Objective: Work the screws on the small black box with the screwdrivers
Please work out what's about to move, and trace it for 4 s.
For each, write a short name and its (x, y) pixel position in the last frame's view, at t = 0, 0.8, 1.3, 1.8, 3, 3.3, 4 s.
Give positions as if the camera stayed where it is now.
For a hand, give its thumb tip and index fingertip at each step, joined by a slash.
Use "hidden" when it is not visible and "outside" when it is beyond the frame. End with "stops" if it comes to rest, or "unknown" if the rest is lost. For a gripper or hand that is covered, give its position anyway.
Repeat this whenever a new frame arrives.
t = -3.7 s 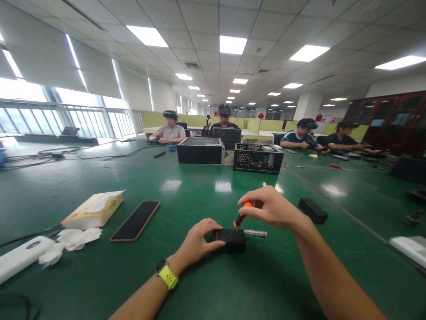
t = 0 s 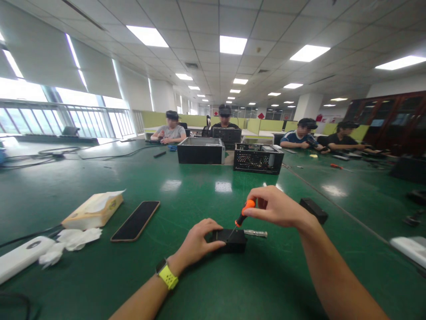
right hand: (245, 213)/(251, 213) (241, 213)/(267, 215) (249, 212)/(248, 209) (243, 207)/(262, 212) (250, 214)/(265, 215) stops

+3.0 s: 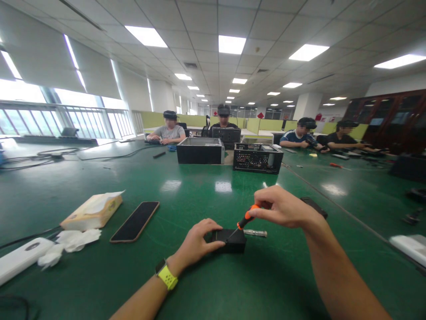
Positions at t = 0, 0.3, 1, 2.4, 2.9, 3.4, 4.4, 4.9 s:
orange and black screwdriver: (243, 223) (243, 222) (243, 222) (243, 223) (244, 223) (244, 222) (246, 220) (263, 201)
right hand: (249, 213)/(264, 215) (248, 212)/(264, 214) (249, 214)/(264, 215) (248, 213)/(264, 215) (252, 216)/(261, 216) (252, 212)/(263, 214) (252, 204)/(269, 207) (272, 185)/(285, 195)

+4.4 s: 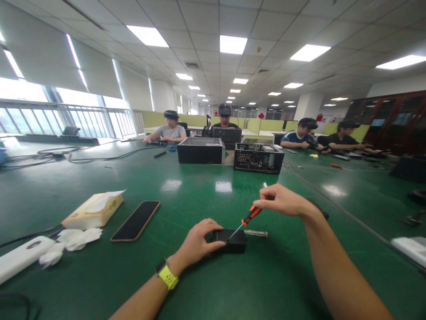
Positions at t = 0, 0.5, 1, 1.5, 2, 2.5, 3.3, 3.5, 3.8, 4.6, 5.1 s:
orange and black screwdriver: (247, 220) (264, 201) (256, 219) stops
clear thin tester screwdriver: (254, 233) (254, 233) (254, 233) (252, 231) (258, 237) (257, 236) (260, 239) (262, 234) stops
small black box: (230, 240) (229, 240) (229, 240) (229, 239) (228, 237) (229, 238) (229, 236) (228, 236) (228, 238) (228, 237) (283, 204)
left hand: (225, 244)/(224, 232) (224, 244)/(224, 231) (224, 245)/(223, 232) (224, 244)/(224, 231) (224, 243)/(223, 232) (224, 244)/(223, 231) (223, 237)/(223, 230) (222, 237)/(222, 230) (222, 240)/(222, 230) (222, 250)/(221, 228) (216, 228)/(215, 223)
right hand: (253, 204)/(269, 208) (273, 186)/(286, 196) (268, 218)/(272, 224) (257, 236)/(259, 236) (270, 243)/(270, 245) (264, 243)/(264, 243) (267, 247)/(267, 247) (270, 242)/(271, 242) (252, 235)/(251, 225) (237, 251)/(235, 234) (282, 204)/(290, 206)

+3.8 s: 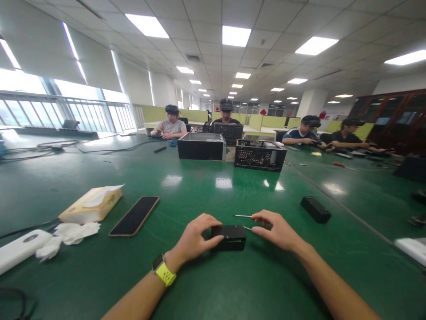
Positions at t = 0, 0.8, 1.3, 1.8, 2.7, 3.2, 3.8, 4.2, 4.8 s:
small black box: (228, 236) (228, 236) (285, 201) (286, 201) (289, 199) stops
small black box: (315, 209) (315, 209) (315, 209) (315, 209) (316, 207) (262, 201) (228, 239) stops
left hand: (222, 237)/(222, 227) (221, 247)/(221, 224) (216, 225)/(215, 220) (214, 225)/(215, 221) (216, 227)/(216, 224) (218, 230)/(219, 218) (225, 247)/(223, 231) stops
right hand: (252, 232)/(251, 222) (237, 248)/(235, 230) (283, 202)/(291, 203) (280, 201)/(283, 211) (314, 208)/(322, 206) (269, 207)/(272, 197) (238, 251)/(233, 229) (239, 247)/(235, 231) (238, 246)/(235, 232)

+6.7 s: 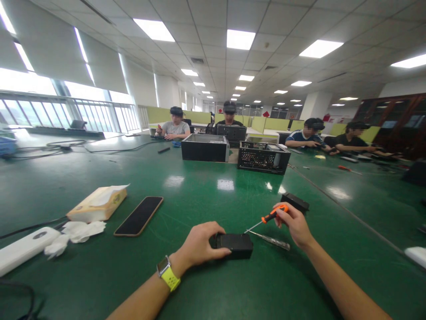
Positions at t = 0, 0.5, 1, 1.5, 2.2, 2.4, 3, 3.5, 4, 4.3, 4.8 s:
orange and black screwdriver: (266, 219) (267, 220) (254, 215) (256, 218) (253, 216) (251, 214) (254, 216) (256, 218) (252, 215) stops
right hand: (277, 209)/(274, 210) (277, 212)/(275, 211) (251, 202)/(249, 195) (252, 207)/(251, 199) (254, 211)/(249, 198) (255, 210)/(249, 199) (254, 212)/(265, 210) (257, 208)/(270, 210) (259, 208)/(255, 204) (258, 207)/(262, 207) (259, 205)/(258, 204)

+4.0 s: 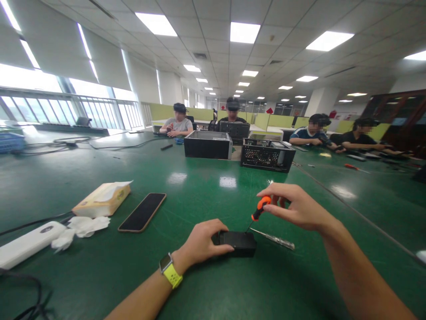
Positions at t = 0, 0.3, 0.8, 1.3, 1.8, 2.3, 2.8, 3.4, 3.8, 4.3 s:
orange and black screwdriver: (257, 213) (259, 213) (258, 212) (252, 220) (251, 221) (248, 224) (252, 225) (250, 223) (254, 226) (253, 225)
right hand: (264, 207)/(260, 202) (263, 206)/(267, 205) (264, 204)/(262, 202) (257, 210)/(257, 209) (256, 212)/(254, 208) (256, 219)/(247, 207) stops

